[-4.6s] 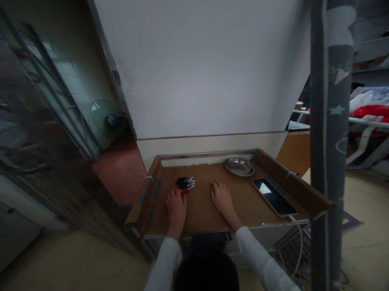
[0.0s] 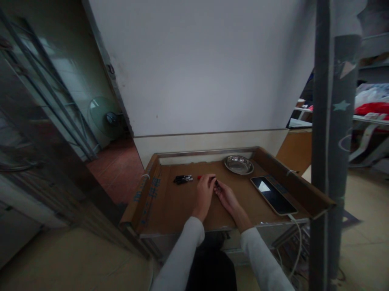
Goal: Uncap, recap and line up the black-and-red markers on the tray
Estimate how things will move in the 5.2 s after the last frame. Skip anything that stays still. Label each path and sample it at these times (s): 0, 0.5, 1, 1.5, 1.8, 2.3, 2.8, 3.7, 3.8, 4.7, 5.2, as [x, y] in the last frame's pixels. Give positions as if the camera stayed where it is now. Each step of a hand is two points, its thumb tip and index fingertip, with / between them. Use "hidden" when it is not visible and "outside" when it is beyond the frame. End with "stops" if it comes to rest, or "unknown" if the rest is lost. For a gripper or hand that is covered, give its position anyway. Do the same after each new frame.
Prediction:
black-capped marker: [216, 184] [204, 179] [207, 183] [206, 185] [208, 183] [207, 181] stops
black-capped marker: [184, 181] [184, 181] [184, 181] [184, 181] [184, 181] [184, 181] [184, 180] [207, 190] [208, 186] stops
left hand: [215, 179]/[216, 177] [196, 174]/[195, 173] [202, 185]/[205, 183] [200, 186]/[204, 184] [203, 190]/[207, 189] [202, 182]/[205, 181] [189, 183]/[190, 181] [208, 193]/[210, 187] [204, 188]/[204, 183] [204, 188]/[207, 177] [206, 189]/[206, 184]
right hand: [218, 182]/[215, 181] [218, 182]/[214, 179] [217, 181]/[216, 178] [212, 191]/[207, 185] [216, 190]/[213, 189] [216, 182]/[212, 180] [217, 181]/[215, 183] [211, 184]/[207, 185] [214, 184]/[211, 182] stops

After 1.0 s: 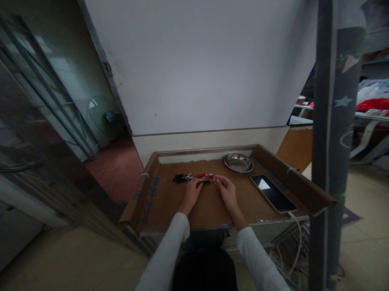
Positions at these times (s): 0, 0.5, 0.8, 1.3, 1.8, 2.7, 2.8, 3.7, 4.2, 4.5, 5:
black-capped marker: [183, 179] [183, 179] [183, 179] [183, 179] [184, 179] [206, 188] [207, 184] stops
left hand: [201, 184]/[205, 181] [199, 184]/[204, 182] [203, 188]/[206, 187] [202, 181]/[205, 180] [188, 181]/[190, 179] [208, 191]/[209, 185] [203, 187]/[204, 181] [203, 187]/[206, 175] [205, 187]/[205, 183] [199, 183]/[198, 180] [201, 186]/[203, 183]
right hand: [216, 180]/[216, 177] [211, 189]/[206, 183] [216, 188]/[213, 187] [215, 181]/[212, 178] [217, 179]/[215, 182] [210, 183]/[207, 183] [213, 182]/[210, 181] [214, 183]/[210, 179] [215, 182]/[211, 178] [218, 181]/[215, 178] [217, 181]/[218, 178]

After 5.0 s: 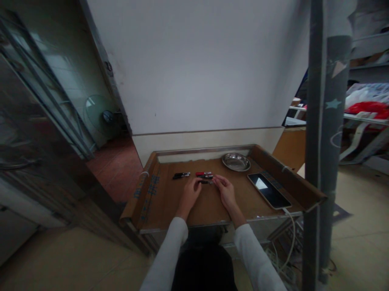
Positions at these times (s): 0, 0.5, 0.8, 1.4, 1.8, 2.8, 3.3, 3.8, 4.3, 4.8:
black-capped marker: [181, 176] [181, 176] [181, 176] [181, 176] [181, 176] [181, 178] [183, 178] [207, 183] stops
left hand: [200, 184]/[202, 181] [201, 185]/[204, 184] [199, 183]/[203, 184] [201, 185]/[206, 183] [202, 183]/[204, 182] [184, 181]/[183, 176] [184, 181]/[183, 179] [207, 185]/[209, 182] [205, 183]/[205, 175] [202, 181]/[203, 175]
right hand: [216, 179]/[216, 176] [210, 182]/[210, 179] [207, 189]/[201, 185] [213, 185]/[208, 184] [214, 182]/[209, 179] [206, 184]/[206, 183] [208, 181]/[205, 179] [214, 178]/[209, 178] [213, 182]/[210, 179] [214, 182]/[212, 179]

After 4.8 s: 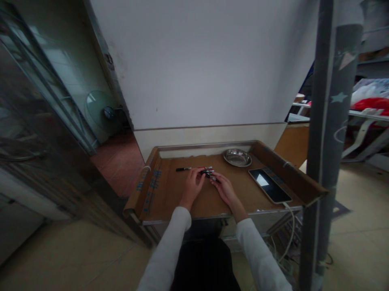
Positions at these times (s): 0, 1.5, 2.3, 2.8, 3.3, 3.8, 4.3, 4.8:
black-capped marker: [184, 169] [184, 169] [184, 169] [184, 169] [204, 174] [209, 176] stops
left hand: [204, 176]/[204, 170] [198, 177]/[202, 176] [203, 178]/[205, 177] [188, 173]/[188, 166] [197, 174]/[199, 173] [205, 177]/[207, 170] [205, 178]/[205, 174] [201, 178]/[202, 174]
right hand: [215, 176]/[213, 174] [209, 183]/[207, 178] [215, 178]/[211, 176] [217, 176]/[214, 175] [215, 172]/[213, 172] [213, 177]/[211, 174] [216, 175]/[214, 173] [216, 176]/[217, 171]

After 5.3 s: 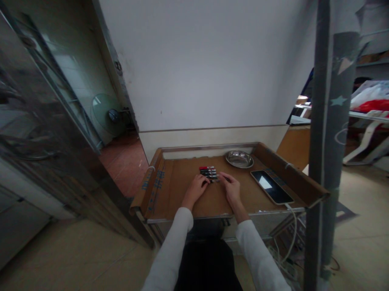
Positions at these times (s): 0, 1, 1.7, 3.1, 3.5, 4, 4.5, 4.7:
left hand: [207, 184]/[210, 184] [208, 185]/[212, 185] [192, 176]/[194, 171] [206, 182]/[207, 182] [208, 181]/[209, 181] [209, 181]/[210, 180] [207, 179]/[210, 177] [211, 183]/[211, 180]
right hand: [220, 176]/[220, 173] [215, 185]/[212, 185] [228, 177]/[226, 172] [218, 181]/[215, 181] [217, 179]/[215, 179] [215, 180]/[212, 179] [217, 178]/[214, 176] [221, 177]/[219, 177]

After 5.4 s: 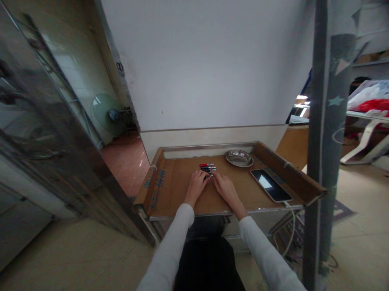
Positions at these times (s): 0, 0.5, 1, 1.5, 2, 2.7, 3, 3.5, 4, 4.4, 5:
black-capped marker: [209, 173] [209, 173] [209, 173] [210, 175] [210, 176] [211, 178] [205, 173] [190, 174] stops
black-capped marker: [208, 174] [191, 171] [190, 174] [190, 174] [190, 174] [190, 174] [190, 174] [190, 172] stops
left hand: [209, 179]/[209, 177] [193, 173]/[196, 170] [206, 177]/[208, 175] [207, 178]/[208, 178] [207, 177]/[211, 176] [211, 181]/[211, 178] [205, 177]/[206, 174] [195, 176]/[194, 172] [197, 173]/[198, 170] [208, 175]/[209, 173] [207, 175]/[208, 174]
right hand: [215, 180]/[211, 172] [219, 179]/[214, 175] [218, 178]/[218, 176] [215, 178]/[215, 178] [213, 179]/[210, 178] [219, 177]/[217, 177] [213, 179]/[210, 169] [218, 177]/[215, 171] stops

